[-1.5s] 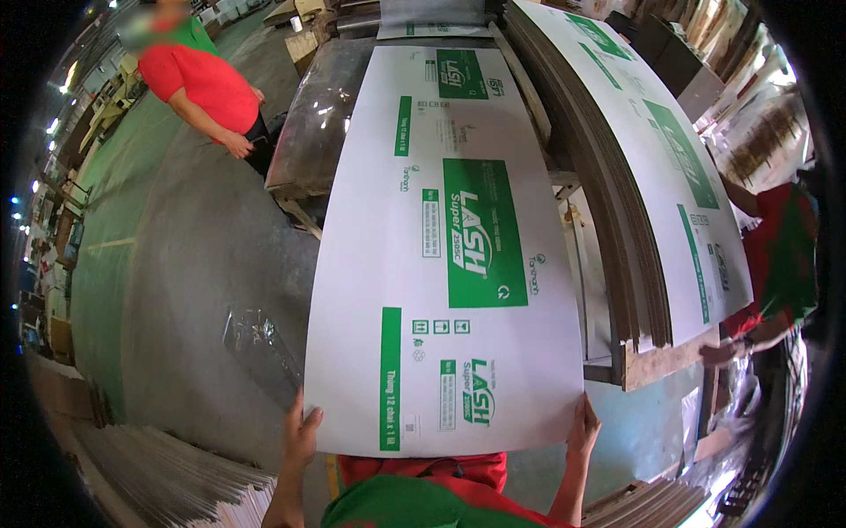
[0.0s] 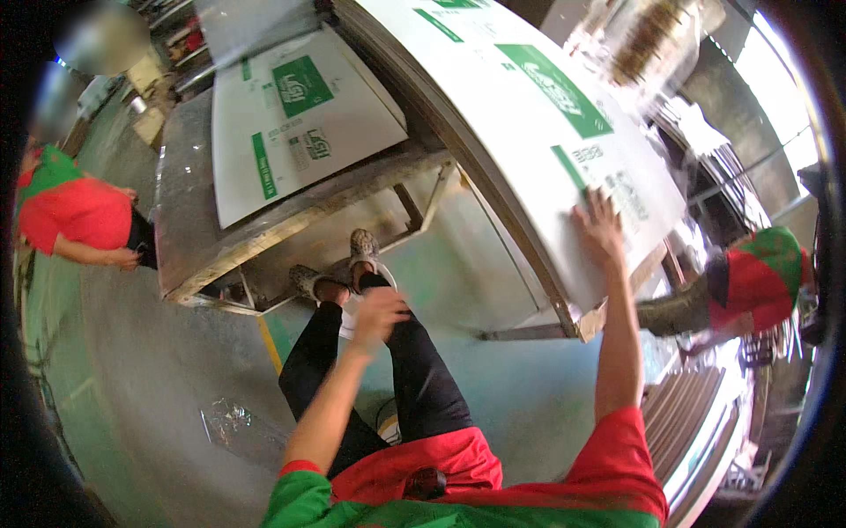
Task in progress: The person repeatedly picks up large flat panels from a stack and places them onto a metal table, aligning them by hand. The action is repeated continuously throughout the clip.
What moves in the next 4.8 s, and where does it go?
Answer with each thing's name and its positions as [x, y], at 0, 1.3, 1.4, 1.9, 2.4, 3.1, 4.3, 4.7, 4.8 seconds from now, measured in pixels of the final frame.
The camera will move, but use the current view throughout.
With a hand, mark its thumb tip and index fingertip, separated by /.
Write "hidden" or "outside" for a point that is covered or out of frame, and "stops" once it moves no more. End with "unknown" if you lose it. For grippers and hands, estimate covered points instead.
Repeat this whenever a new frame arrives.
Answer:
white cardboard sheet with green print: [531, 90] [283, 332] [278, 328] [247, 289] [264, 147] [311, 117] hidden [203, 147] [203, 147]
white cardboard sheet with green print: hidden [536, 90] [536, 90] [536, 90] [536, 90] [536, 90] [350, 265] [327, 319] [329, 326]
left hand: [393, 295]/[397, 291] [301, 488]/[265, 459] [303, 489]/[268, 460] [294, 488]/[263, 459] [256, 345]/[232, 326] [231, 278]/[223, 283] outside/[332, 521] [345, 525]/[314, 506] outside/[314, 509]
right hand: [574, 205]/[585, 186] [537, 381]/[536, 360] [540, 383]/[540, 363] [542, 382]/[541, 363] [501, 245]/[501, 240] [429, 215]/[435, 189] [595, 400]/[596, 383] [546, 401]/[544, 383] [551, 405]/[548, 386]

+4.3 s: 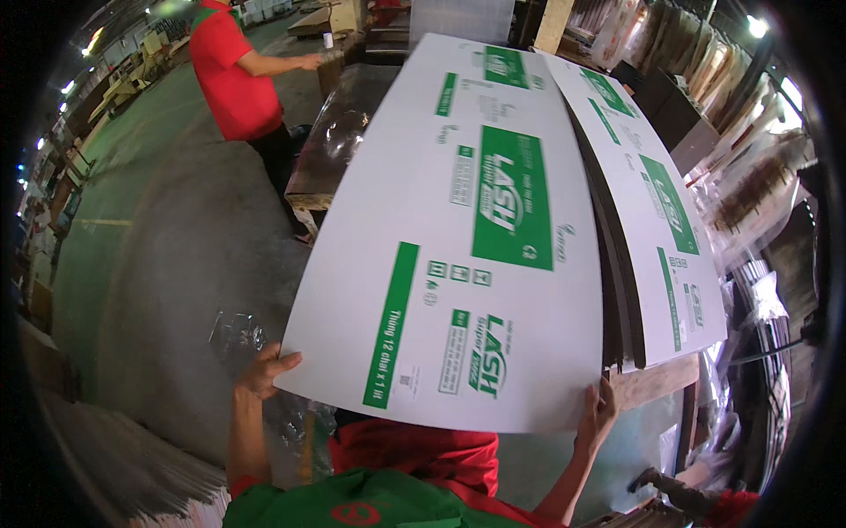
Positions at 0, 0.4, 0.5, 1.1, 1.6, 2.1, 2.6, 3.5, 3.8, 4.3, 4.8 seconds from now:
white cardboard sheet with green print: [473, 185] [437, 206] [438, 207] [442, 184] [463, 130] [476, 124] [474, 119] [474, 119] [474, 119] [474, 119] hidden
white cardboard sheet with green print: [648, 193] [648, 193] [648, 193] [648, 193] [648, 193] [648, 193] [632, 220] [445, 264] [442, 269] [438, 261] [459, 184]
left hand: [297, 359]/[305, 354] [305, 378]/[291, 350] [304, 380]/[290, 349] [306, 347]/[295, 323] [367, 231]/[355, 219] [351, 195]/[354, 204] [600, 330]/[592, 342] [316, 443]/[321, 435] [322, 436]/[313, 414] [317, 440]/[300, 407] [359, 317]/[342, 294]
right hand: [593, 391]/[598, 381] [546, 391]/[550, 379] [548, 394]/[552, 380] [555, 375]/[558, 369] [563, 262]/[565, 263] [549, 236]/[554, 223] [623, 311]/[636, 301] [570, 440]/[575, 426] [549, 439]/[559, 424] [545, 447]/[557, 435] [566, 333]/[571, 327]

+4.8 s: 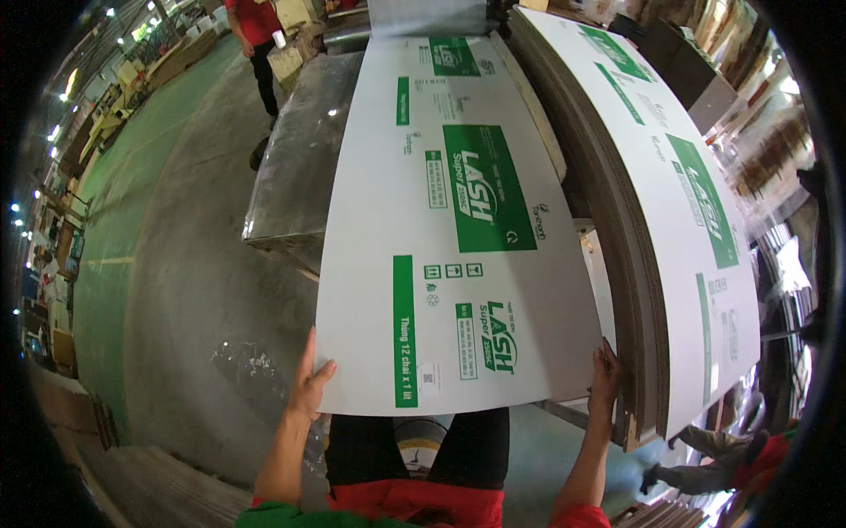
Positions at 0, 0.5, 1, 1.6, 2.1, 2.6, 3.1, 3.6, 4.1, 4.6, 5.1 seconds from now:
white cardboard sheet with green print: [449, 172] [460, 137] [447, 132] [447, 132] [447, 132] [447, 132] [447, 132] hidden hidden hidden hidden
white cardboard sheet with green print: [679, 185] [679, 185] [679, 185] [627, 404] [436, 353] [434, 345] [433, 341] [431, 340] [433, 357] [434, 375] [436, 373]
left hand: [337, 362]/[319, 329] [343, 261]/[342, 256] [461, 364]/[462, 358] [452, 505]/[459, 480] [325, 503]/[324, 483] [332, 518]/[332, 506] [345, 514]/[346, 503] [355, 504]/[355, 492] [356, 503]/[357, 493] [355, 498]/[357, 490] [357, 490]/[355, 481]
right hand: [598, 348]/[603, 336] [568, 261]/[575, 252] [651, 429]/[670, 418] [644, 510]/[663, 507] [588, 472]/[597, 455] [567, 497]/[576, 481] [575, 481]/[582, 468] [580, 465]/[585, 453] [582, 460]/[586, 447] [585, 454]/[588, 443] [586, 444]/[591, 433]

